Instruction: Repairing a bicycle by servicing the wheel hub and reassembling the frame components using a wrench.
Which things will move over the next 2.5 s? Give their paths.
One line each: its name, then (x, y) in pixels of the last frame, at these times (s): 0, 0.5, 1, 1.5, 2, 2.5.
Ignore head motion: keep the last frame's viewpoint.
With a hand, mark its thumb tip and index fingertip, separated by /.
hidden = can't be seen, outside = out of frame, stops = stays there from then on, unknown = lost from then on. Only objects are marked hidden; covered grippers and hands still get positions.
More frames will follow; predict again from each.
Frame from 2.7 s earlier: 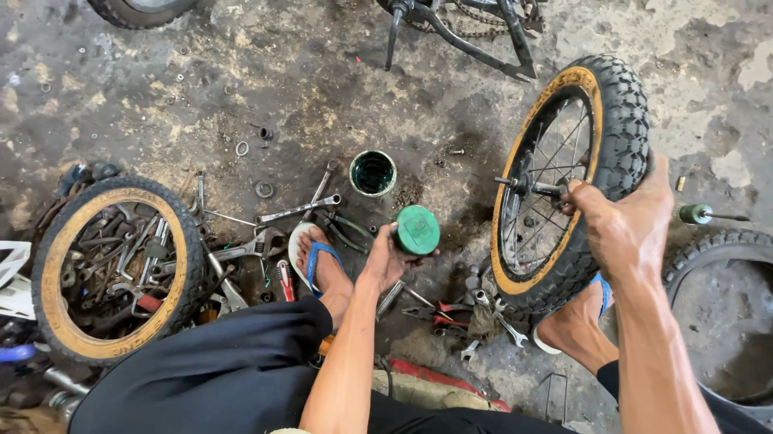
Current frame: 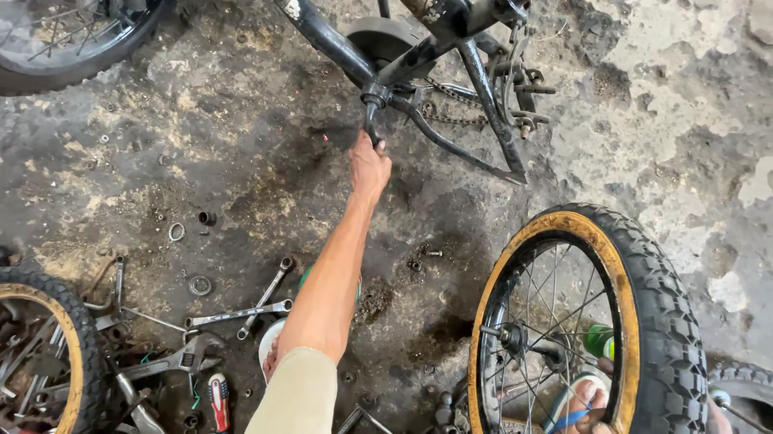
spoked bicycle wheel with tan-wall tire: hidden hidden (570, 352) (573, 348) (556, 373) (582, 375)
round green lid: (307, 278) (307, 278) (307, 278) (307, 278) (308, 258) (204, 269)
small red grease tub: hidden hidden hidden hidden (311, 276) (227, 272)
black bicycle frame with front wheel: (393, 54) (396, 58) (414, 60) (414, 81) stops
left hand: (382, 146)/(369, 132) (383, 143)/(378, 143) (383, 152)/(377, 144) (377, 289)/(355, 238) (325, 284)/(304, 227) (243, 285)/(188, 242)

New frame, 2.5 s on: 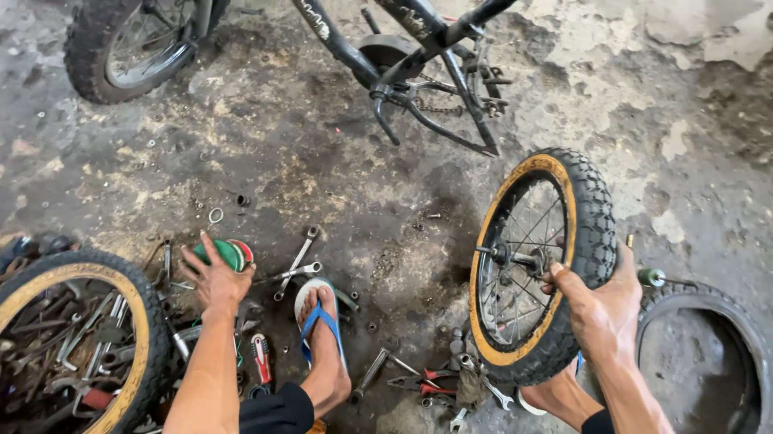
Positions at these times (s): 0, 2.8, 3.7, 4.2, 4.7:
spoked bicycle wheel with tan-wall tire: (541, 265) hidden outside stops
round green lid: (217, 257) (233, 260) stops
small red grease tub: (239, 253) (253, 262) stops
black bicycle frame with front wheel: (393, 51) (437, 40) (346, 65) (405, 150) (347, 169)
left hand: (253, 270)/(202, 233) outside outside unknown
right hand: (562, 271)/(587, 242) (478, 133)/(486, 137) (451, 281)/(465, 298) (455, 383)/(459, 371) (427, 423)/(433, 404)

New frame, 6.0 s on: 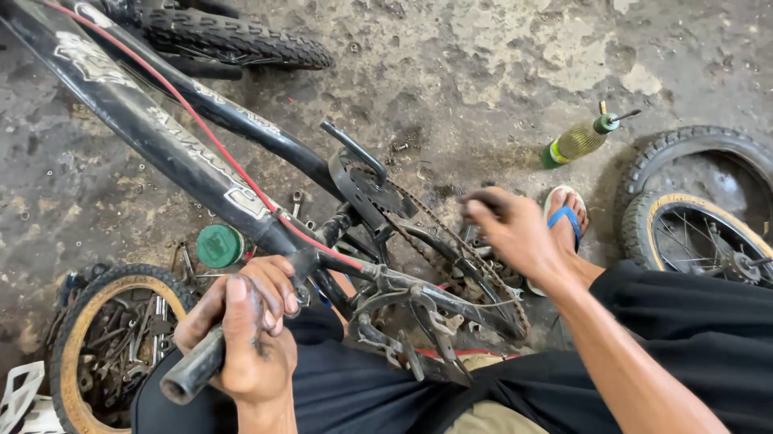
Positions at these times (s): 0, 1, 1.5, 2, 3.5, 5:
black bicycle frame with front wheel: (248, 193) (199, 159) (225, 153) (242, 163) (209, 169) (180, 181)
bicycle chain: (453, 241) (353, 149) (501, 149) (467, 187) (429, 263) (429, 263)
left hand: (233, 289)/(260, 329) (262, 278)/(286, 308) (274, 275)/(296, 306) (272, 283)/(291, 319) (274, 283)/(296, 304) (257, 272)/(279, 286)
right hand: (474, 208)/(466, 200) (307, 81)/(294, 76) (521, 159)/(516, 149) (482, 207)/(488, 204) (339, 135)/(327, 109) (431, 216)/(435, 209)

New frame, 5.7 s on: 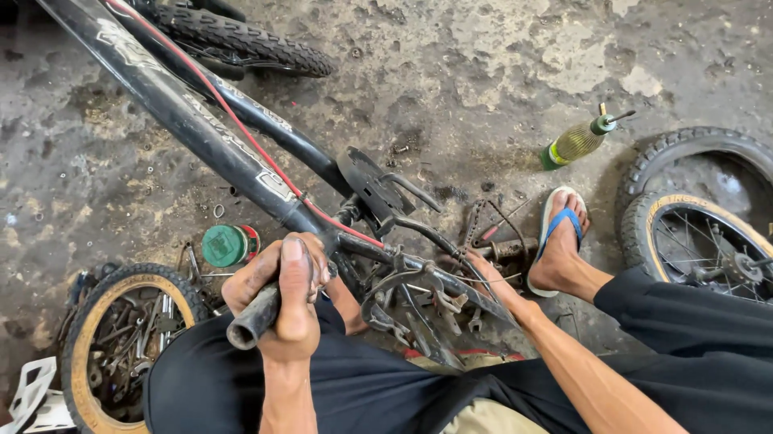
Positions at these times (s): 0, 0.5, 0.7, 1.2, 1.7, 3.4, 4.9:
black bicycle frame with front wheel: (254, 163) (276, 162) (274, 158) (274, 162) (276, 167) (423, 87) (507, 98)
bicycle chain: (473, 241) (474, 281) (475, 287) (476, 308) (477, 272) hidden hidden
left hand: (294, 253)/(315, 287) (326, 240)/(344, 264) (327, 236)/(344, 261) (343, 235)/(352, 257) (348, 229)/(342, 280) (534, 235)/(530, 220) (453, 204)/(471, 207)
right hand: (466, 287)/(457, 260) (502, 354)/(487, 331) (509, 362)/(503, 345) (506, 357)/(509, 351) (510, 294)/(503, 277) outside (304, 10)/outside

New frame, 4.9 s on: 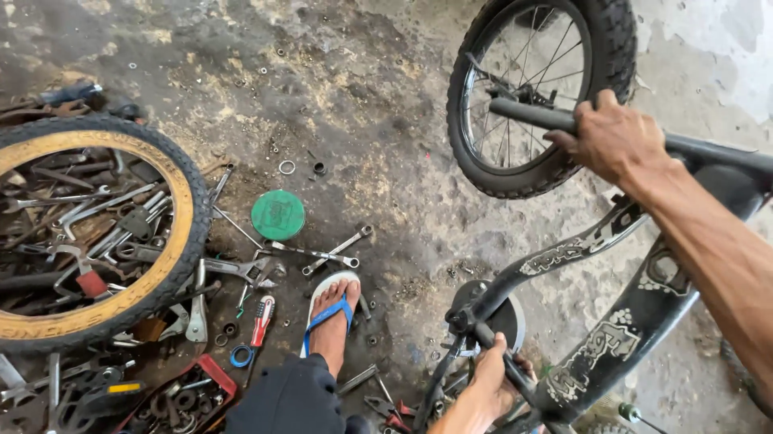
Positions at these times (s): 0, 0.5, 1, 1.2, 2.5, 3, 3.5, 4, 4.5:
black bicycle frame with front wheel: (604, 301) (667, 287) (591, 146) (567, 156) (482, 219) (480, 215) (484, 199) stops
green oil bottle with nozzle: (616, 410) (616, 410) (616, 410) (616, 410) (616, 410) (616, 410) (637, 396) outside outside
left hand: (496, 334)/(512, 350) (510, 244)/(508, 251) (510, 67)/(494, 51) (483, 107)/(411, 67) (410, 200)/(405, 191) (398, 192)/(385, 175) (391, 233)/(389, 224) (406, 267)/(408, 262) (401, 275)/(400, 269)

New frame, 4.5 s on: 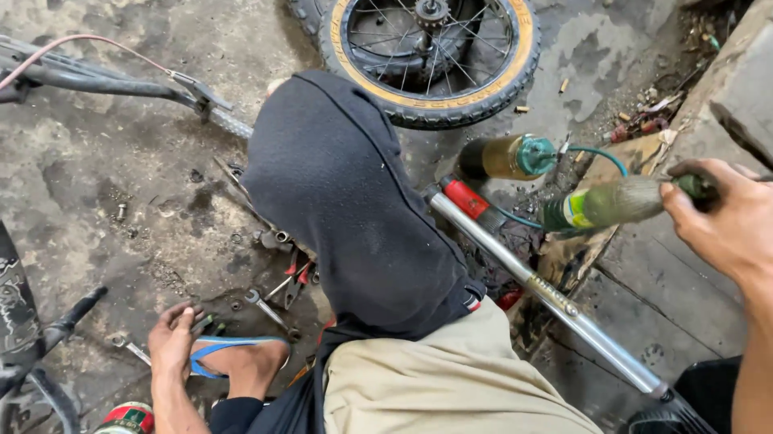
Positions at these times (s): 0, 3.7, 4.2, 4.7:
black bicycle frame with front wheel: (18, 301) (130, 200) (112, 221) (107, 210)
left hand: (187, 313)/(187, 305) (102, 404)/(117, 378) (109, 331)/(122, 320) (156, 367)/(115, 371)

